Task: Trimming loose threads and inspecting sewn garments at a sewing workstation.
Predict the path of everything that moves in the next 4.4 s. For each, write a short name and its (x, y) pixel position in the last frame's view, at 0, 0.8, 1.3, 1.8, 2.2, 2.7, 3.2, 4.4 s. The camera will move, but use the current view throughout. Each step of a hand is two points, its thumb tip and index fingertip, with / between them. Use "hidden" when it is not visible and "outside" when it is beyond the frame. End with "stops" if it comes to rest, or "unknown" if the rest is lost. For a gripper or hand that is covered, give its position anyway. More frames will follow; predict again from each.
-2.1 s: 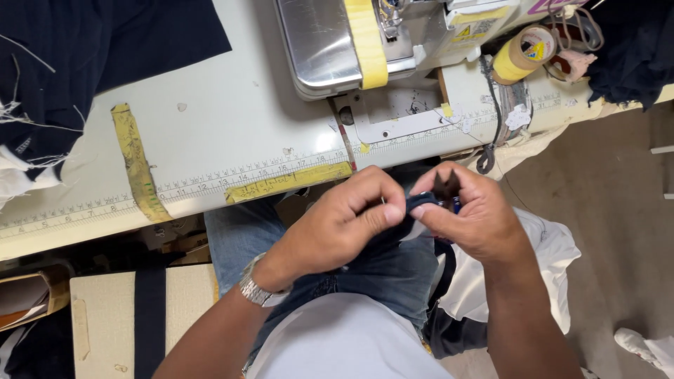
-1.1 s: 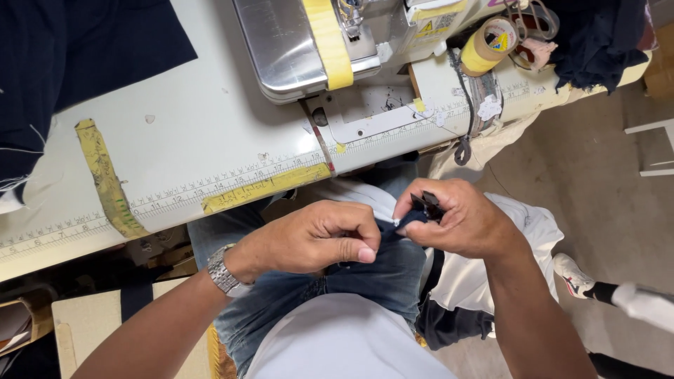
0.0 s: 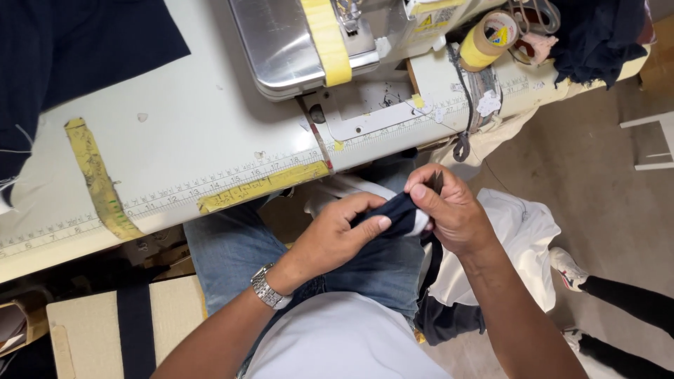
red and blue thread snips: (435, 186) (512, 200) (549, 138) outside outside hidden hidden hidden
navy and white shirt: (394, 216) (324, 250) (257, 179) (161, 78) (128, 81) (107, 133) (118, 115) (243, 162)
left hand: (389, 219)/(395, 204) (319, 234)/(319, 235) unknown
right hand: (415, 186)/(412, 186) (532, 171)/(515, 162) (591, 102)/(566, 86) outside outside (442, 106)/(448, 99) (225, 146)/(220, 142) (350, 162)/(346, 146)

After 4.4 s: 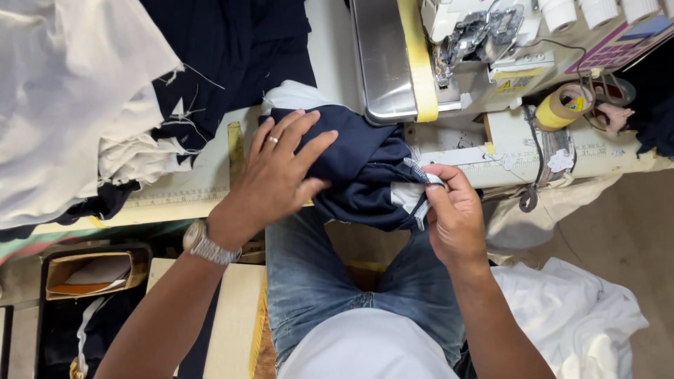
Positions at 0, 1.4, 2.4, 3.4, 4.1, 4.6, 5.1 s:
navy and white shirt: (353, 163) (368, 162) (329, 174) hidden hidden (345, 132) (355, 152)
left hand: (324, 185)/(334, 135) (361, 151)/(385, 136) (342, 107)/(345, 111) unknown
right hand: (429, 183)/(428, 171) (397, 240)/(411, 225) (399, 203)/(402, 201) unknown

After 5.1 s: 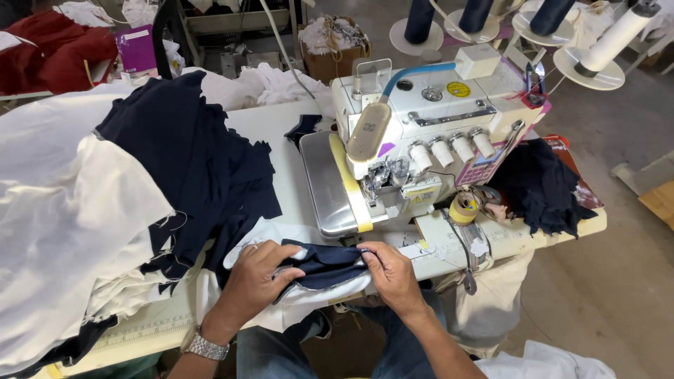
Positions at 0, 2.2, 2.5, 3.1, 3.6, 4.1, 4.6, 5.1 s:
navy and white shirt: (316, 268) (317, 270) (327, 255) (313, 268) (303, 254) (302, 271) (347, 253) (342, 240)
left hand: (300, 269)/(298, 251) (325, 246)/(330, 240) (325, 228)/(329, 225) (313, 231)/(320, 228) (334, 280)/(343, 273) (312, 302)/(325, 305) (354, 206)/(352, 211) (355, 168)/(355, 161)

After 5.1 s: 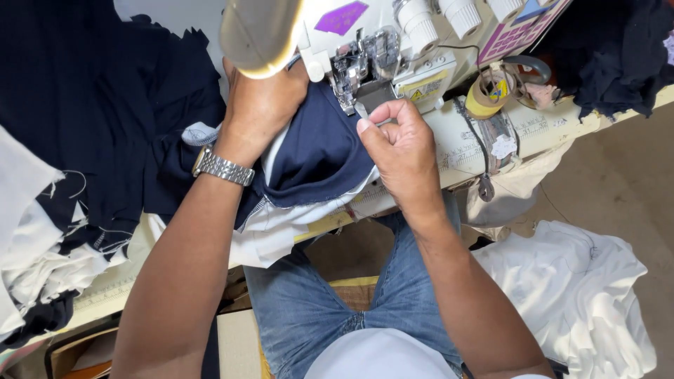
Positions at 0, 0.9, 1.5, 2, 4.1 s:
navy and white shirt: (311, 158) (316, 153) (298, 160) (264, 171) (264, 171)
left hand: (309, 51)/(307, 38) (337, 37)/(330, 12) (220, 140)/(235, 133) (352, 244)/(367, 225) outside
right hand: (363, 123)/(374, 125) (364, 131)/(369, 125) (376, 142)/(388, 121) (415, 316)/(411, 323) (243, 314)/(226, 297)

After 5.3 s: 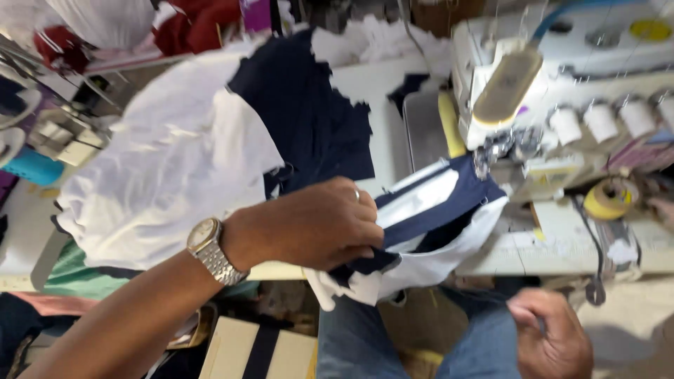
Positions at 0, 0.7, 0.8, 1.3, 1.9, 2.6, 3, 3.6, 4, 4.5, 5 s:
navy and white shirt: (416, 226) (379, 211) (397, 210) (400, 217) (444, 236) (450, 216) (439, 227) (374, 205) (399, 234) (397, 235) (422, 223)
left hand: (369, 252)/(350, 249) (316, 213)/(306, 215) (346, 239)/(329, 257) (382, 241)/(363, 246) (438, 289)/(407, 271) (413, 281)/(394, 270) (419, 323)/(412, 310) (356, 275)/(315, 275) (326, 298)/(315, 296) (340, 329)/(307, 310) (383, 251)/(374, 249)
right hand: (511, 305)/(508, 305) (416, 301)/(410, 278) (398, 308)/(402, 269) (414, 270)/(412, 267) (432, 337)/(444, 332) (449, 282)/(444, 244) (504, 278)/(513, 248) (418, 252)/(409, 248) (427, 264)/(424, 264) (455, 210)/(456, 210) (482, 242)/(473, 239)

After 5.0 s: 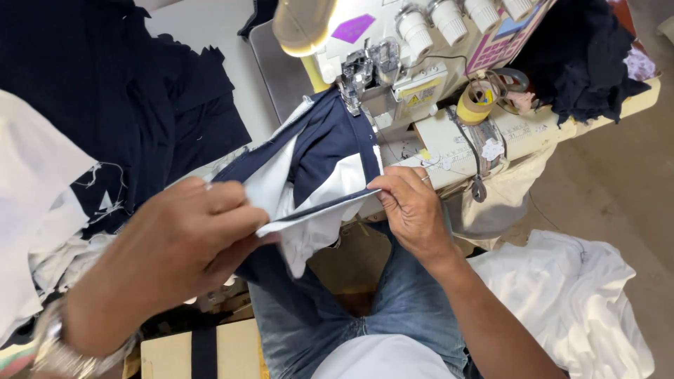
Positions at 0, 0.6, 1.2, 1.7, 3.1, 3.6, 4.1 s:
navy and white shirt: (311, 189) (326, 170) (320, 168) (327, 170) (278, 178) (271, 186) (266, 192)
left hand: (267, 244)/(255, 245) (306, 178)/(314, 171) (307, 155)/(318, 141) (353, 165)/(337, 169) (257, 287)/(236, 293) (231, 219)/(228, 236) (233, 367)/outside
right hand: (379, 189)/(370, 188) (392, 184)/(377, 182) (383, 170)/(371, 167) (383, 171)/(373, 170) (293, 266)/(295, 261) (315, 273)/(321, 264) (338, 173)/(344, 166)

